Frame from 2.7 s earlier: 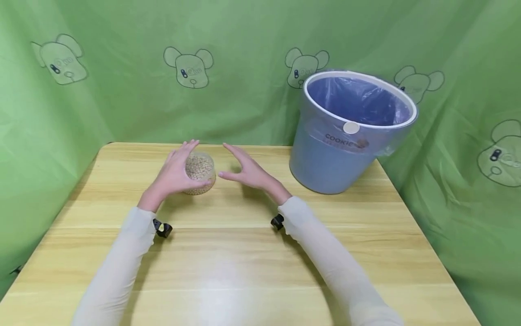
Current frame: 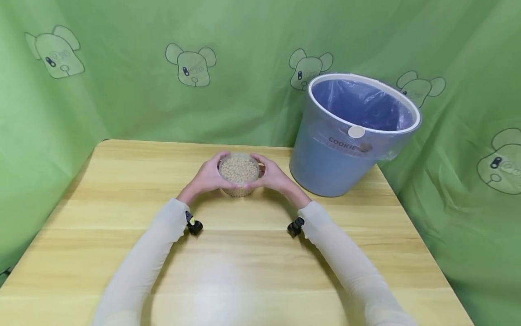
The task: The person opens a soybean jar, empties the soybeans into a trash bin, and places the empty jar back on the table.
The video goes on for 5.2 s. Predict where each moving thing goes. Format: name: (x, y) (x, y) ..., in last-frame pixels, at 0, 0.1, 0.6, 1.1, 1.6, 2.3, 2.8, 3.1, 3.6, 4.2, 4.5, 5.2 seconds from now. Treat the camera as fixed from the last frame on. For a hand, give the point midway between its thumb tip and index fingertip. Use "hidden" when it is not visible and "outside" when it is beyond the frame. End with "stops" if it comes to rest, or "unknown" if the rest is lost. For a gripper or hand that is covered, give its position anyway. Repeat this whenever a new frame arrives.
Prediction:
clear plastic soybean jar: (239, 175) (241, 174) (250, 154) (258, 141) (260, 141) (257, 140) (255, 138) (255, 145) (256, 143) (255, 150) (257, 145) (254, 152)
round translucent jar lid: (239, 168) (240, 168) (249, 147) (257, 135) (259, 135) (256, 134) (253, 132) (252, 136) (253, 136) (252, 143) (255, 140) (251, 144)
left hand: (247, 169) (248, 168) (257, 147) (261, 136) (262, 134) (260, 141) (262, 141) (259, 138) (260, 135) (258, 142) (264, 140) (259, 143)
right hand: (261, 169) (262, 169) (273, 148) (281, 137) (279, 138) (276, 137) (275, 139) (268, 148) (269, 145) (267, 149) (270, 148) (265, 151)

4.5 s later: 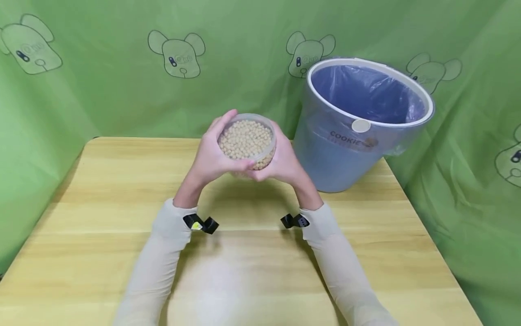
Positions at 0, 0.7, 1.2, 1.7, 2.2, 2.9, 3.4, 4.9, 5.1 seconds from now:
clear plastic soybean jar: (247, 146) (245, 153) (251, 139) (247, 146) (250, 140) (246, 143) (247, 146) (259, 134) (258, 134)
round translucent jar lid: (246, 139) (243, 144) (249, 131) (245, 138) (249, 133) (243, 135) (227, 120) (213, 177) (212, 177)
left hand: (258, 137) (253, 140) (258, 130) (254, 135) (256, 130) (253, 132) (236, 116) (224, 174) (224, 177)
right hand: (265, 146) (260, 148) (267, 140) (266, 145) (267, 141) (264, 143) (262, 143) (279, 133) (278, 134)

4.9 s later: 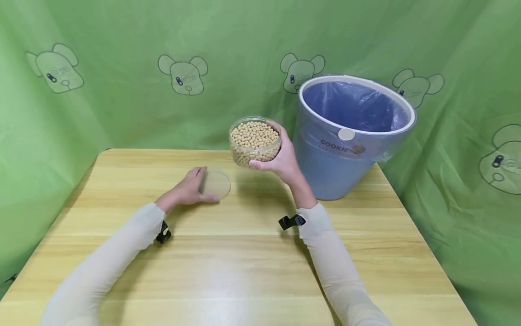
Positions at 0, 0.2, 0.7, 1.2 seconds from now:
clear plastic soybean jar: (255, 142) (254, 143) (254, 139) (275, 105)
left hand: (225, 182) (224, 184) (227, 177) (258, 140)
right hand: (273, 141) (272, 143) (272, 137) (291, 105)

